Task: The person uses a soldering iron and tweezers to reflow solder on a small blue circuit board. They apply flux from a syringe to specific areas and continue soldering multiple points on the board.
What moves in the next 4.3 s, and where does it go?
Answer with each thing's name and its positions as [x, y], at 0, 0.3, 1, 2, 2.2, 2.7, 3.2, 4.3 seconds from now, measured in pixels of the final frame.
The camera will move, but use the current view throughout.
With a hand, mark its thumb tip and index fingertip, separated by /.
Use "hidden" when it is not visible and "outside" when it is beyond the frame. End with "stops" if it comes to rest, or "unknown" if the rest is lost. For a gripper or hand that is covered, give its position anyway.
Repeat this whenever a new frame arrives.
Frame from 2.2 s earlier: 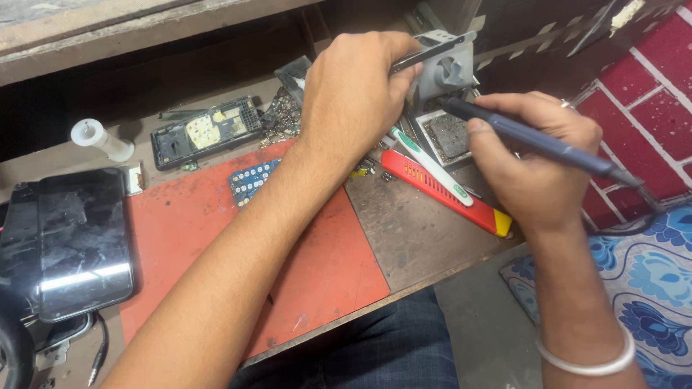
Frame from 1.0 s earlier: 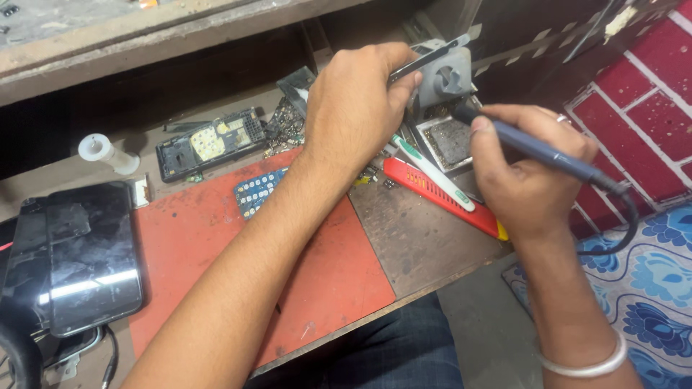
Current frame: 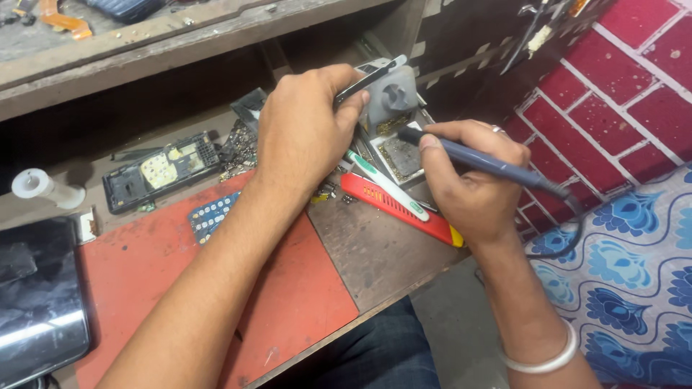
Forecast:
blue-grey soldering iron: [470, 158] [468, 155] [469, 148] [467, 151] [466, 148] [494, 160] [466, 147] [466, 151]
right hand: [431, 136]/[431, 129] [431, 135]/[428, 126] [434, 129]/[433, 119] [428, 134]/[425, 127] [434, 128]/[435, 119] [458, 130]/[454, 123] [435, 127]/[435, 116] [426, 133]/[424, 119]

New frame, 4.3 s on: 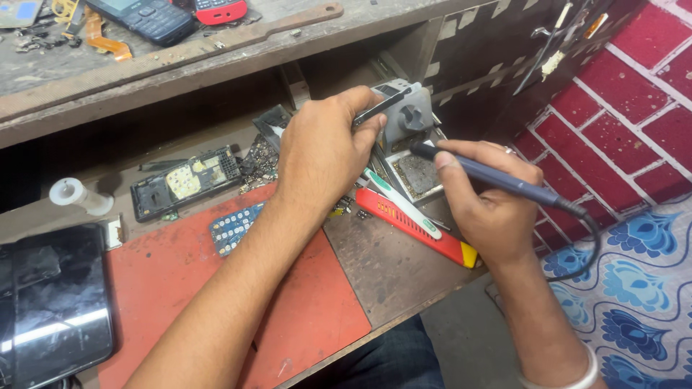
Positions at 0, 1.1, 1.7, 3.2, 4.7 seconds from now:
blue-grey soldering iron: [480, 173] [474, 178] [519, 173] [383, 212] [367, 225]
metal tweezers: [375, 110] [377, 112] [370, 110] [165, 175] [179, 215]
left hand: [384, 116]/[378, 98] [385, 118]/[380, 102] [382, 117]/[378, 97] [163, 203]/[190, 188] [201, 218]/[200, 218]
right hand: [441, 155]/[440, 140] [439, 159]/[437, 147] [478, 144]/[471, 155] [330, 213]/[322, 200] [311, 232]/[309, 216]

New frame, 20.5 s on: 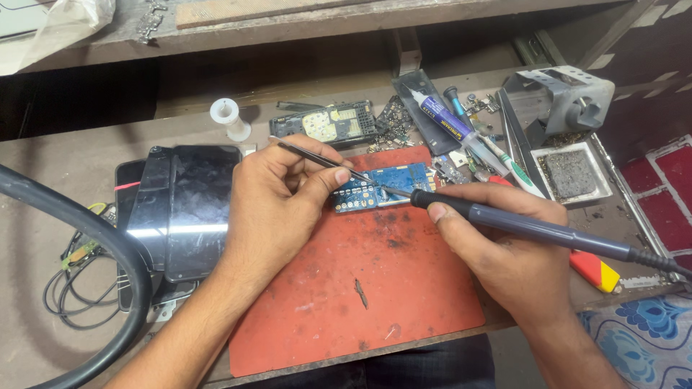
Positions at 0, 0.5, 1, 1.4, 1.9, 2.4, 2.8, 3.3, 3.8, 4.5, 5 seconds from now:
blue-grey soldering iron: [507, 223] [506, 223] [512, 224] [518, 229] [519, 228] [519, 227] [513, 225] [517, 227] [515, 224] [506, 227] [491, 234]
metal tweezers: [321, 161] [321, 161] [323, 161] [321, 161] [319, 160] [320, 161] [320, 161] [320, 161] [319, 161] [310, 171] [312, 174]
left hand: [343, 170]/[341, 165] [343, 169]/[341, 165] [346, 173]/[342, 168] [344, 172]/[342, 167] [344, 172]/[340, 165] [343, 172]/[341, 165] [344, 172]/[342, 167] [343, 172]/[341, 165] [342, 171]/[340, 165] [325, 180]/[325, 177] [329, 187]/[327, 182]
right hand: [438, 211]/[441, 192] [437, 212]/[441, 190] [443, 214]/[444, 197] [445, 218]/[442, 200] [445, 217]/[442, 201] [444, 218]/[443, 201] [441, 213]/[445, 194] [443, 216]/[442, 199] [442, 214]/[444, 196] [432, 219]/[429, 201] [429, 199]/[425, 168]

